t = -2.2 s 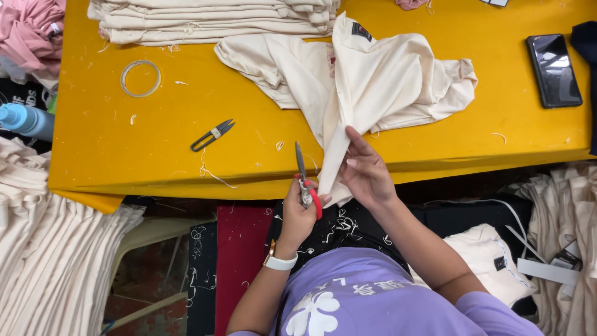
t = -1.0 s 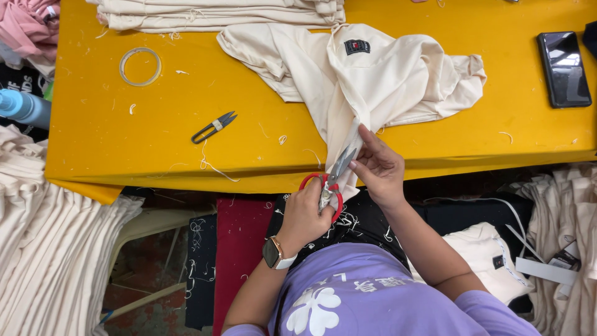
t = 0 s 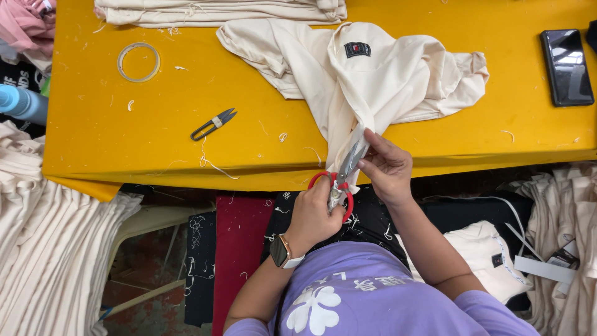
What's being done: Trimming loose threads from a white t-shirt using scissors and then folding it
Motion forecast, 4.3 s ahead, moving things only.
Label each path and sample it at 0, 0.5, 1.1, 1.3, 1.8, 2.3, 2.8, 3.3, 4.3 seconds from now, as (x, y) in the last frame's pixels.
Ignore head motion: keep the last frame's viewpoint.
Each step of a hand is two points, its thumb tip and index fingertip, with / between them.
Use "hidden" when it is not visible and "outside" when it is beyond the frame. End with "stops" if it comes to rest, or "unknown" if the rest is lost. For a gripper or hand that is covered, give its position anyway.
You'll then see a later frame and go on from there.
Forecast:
red-handled scissors: (340, 178) (341, 181) (343, 179) (347, 178) (347, 178) (351, 178) stops
left hand: (336, 205)/(333, 192) (336, 206)/(335, 192) (339, 207)/(338, 194) (340, 207)/(338, 194) (339, 206)/(338, 197) (343, 207)/(343, 197) (348, 205)/(347, 192) stops
right hand: (358, 163)/(371, 133) (365, 162)/(374, 139) (368, 161)/(378, 137) (367, 161)/(380, 133) (371, 158)/(382, 134) (374, 161)/(388, 135) (368, 165)/(385, 133) (367, 165)/(385, 131) (376, 161)/(390, 134)

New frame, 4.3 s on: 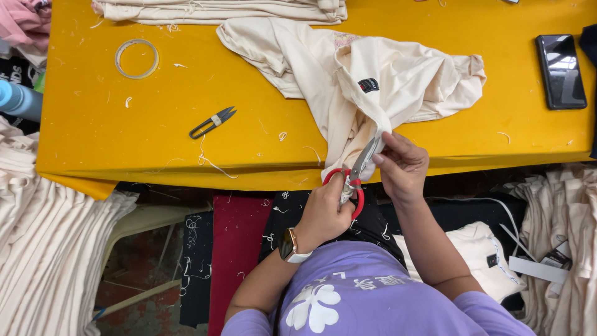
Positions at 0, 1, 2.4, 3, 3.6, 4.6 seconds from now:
red-handled scissors: (354, 175) (357, 162) (351, 170) (355, 164) (356, 161) (352, 155)
left hand: (348, 204)/(346, 193) (351, 192)/(348, 178) (347, 198)/(345, 186) (350, 194)/(351, 180) (352, 191)/(350, 176) (352, 184)/(351, 169)
right hand: (375, 160)/(390, 133) (366, 159)/(385, 124) (369, 154)/(383, 117) (366, 159)/(382, 119) (364, 161)/(381, 122) (365, 164)/(382, 127)

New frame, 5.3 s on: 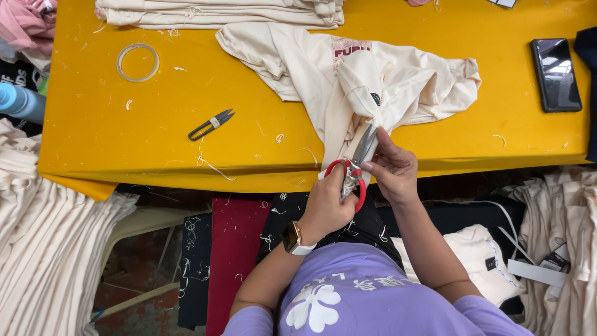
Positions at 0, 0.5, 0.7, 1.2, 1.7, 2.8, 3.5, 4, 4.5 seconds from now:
cream white t-shirt: (354, 86) (354, 84) (354, 84) (354, 85) (355, 84) (354, 84) (365, 96) (374, 108) (375, 124)
red-handled scissors: (354, 165) (348, 170) (352, 168) (356, 165) (351, 168) (354, 162) (195, 117) (190, 122) (190, 122)
left hand: (350, 195)/(349, 180) (343, 199)/(340, 185) (346, 196)/(343, 183) (349, 195)/(348, 181) (345, 198)/(342, 185) (348, 191)/(349, 176) (194, 131)/(183, 126) (343, 189)/(333, 169) (209, 188)/(195, 173)
right hand: (364, 167)/(380, 131) (372, 154)/(388, 125) (373, 156)/(390, 129) (370, 157)/(388, 132) (373, 153)/(386, 130) (369, 156)/(382, 134) (461, 125)/(471, 111) (501, 165)/(510, 163) (563, 177)/(569, 166)

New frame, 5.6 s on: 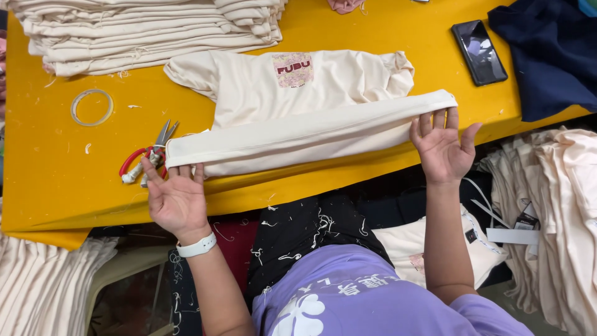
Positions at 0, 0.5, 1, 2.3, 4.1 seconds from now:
cream white t-shirt: (308, 110) (312, 107) (308, 116) (298, 115) (274, 44)
left hand: (148, 184)/(139, 158) (177, 178)/(163, 150) (186, 197)/(197, 161) (159, 190)/(145, 178) outside
right hand: (478, 125)/(453, 102) (494, 110)/(465, 91) (479, 101)/(468, 88) (508, 117)/(481, 138) (585, 78)/(573, 72)

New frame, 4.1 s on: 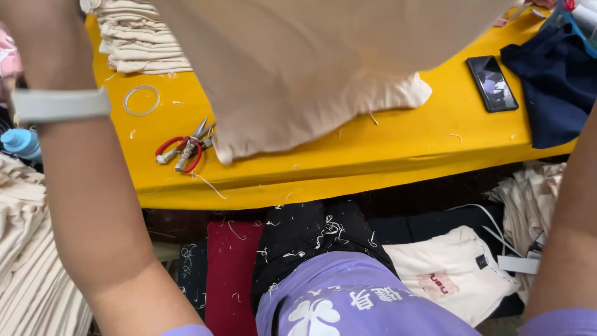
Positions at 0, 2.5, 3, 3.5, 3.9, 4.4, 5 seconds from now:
cream white t-shirt: (312, 61) hidden hidden outside (325, 58) (329, 66) (332, 102)

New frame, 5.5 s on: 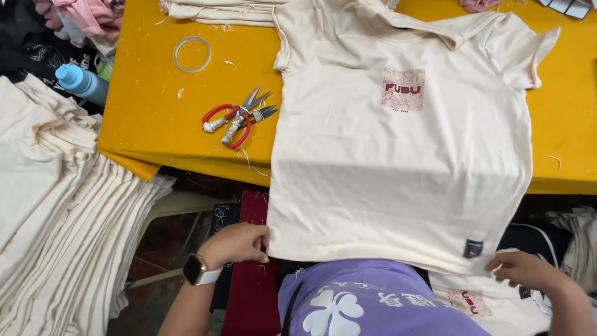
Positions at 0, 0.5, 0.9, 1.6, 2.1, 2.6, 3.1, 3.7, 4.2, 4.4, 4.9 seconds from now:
cream white t-shirt: (401, 138) (393, 134) (399, 137) (419, 136) (416, 141) (425, 145) (422, 145) (428, 146) (427, 148) (427, 146) (390, 139)
left hand: (263, 255)/(263, 244) (293, 119)/(274, 95) (325, 72)/(335, 62) (361, 140)/(362, 134) (329, 143)/(323, 148) (310, 150)/(312, 128) (305, 158)/(307, 128) (332, 174)/(343, 162) (333, 170)/(336, 160) (340, 177)/(335, 155) (278, 90)/(273, 56)
right hand: (498, 272)/(493, 269) (499, 144)/(513, 124) (503, 145)/(517, 126) (408, 124)/(407, 110) (421, 148)/(430, 162) (445, 149)/(440, 136) (452, 153)/(441, 138) (477, 149)/(454, 177) (469, 155)/(448, 181) (461, 161)/(444, 175) (487, 91)/(508, 70)

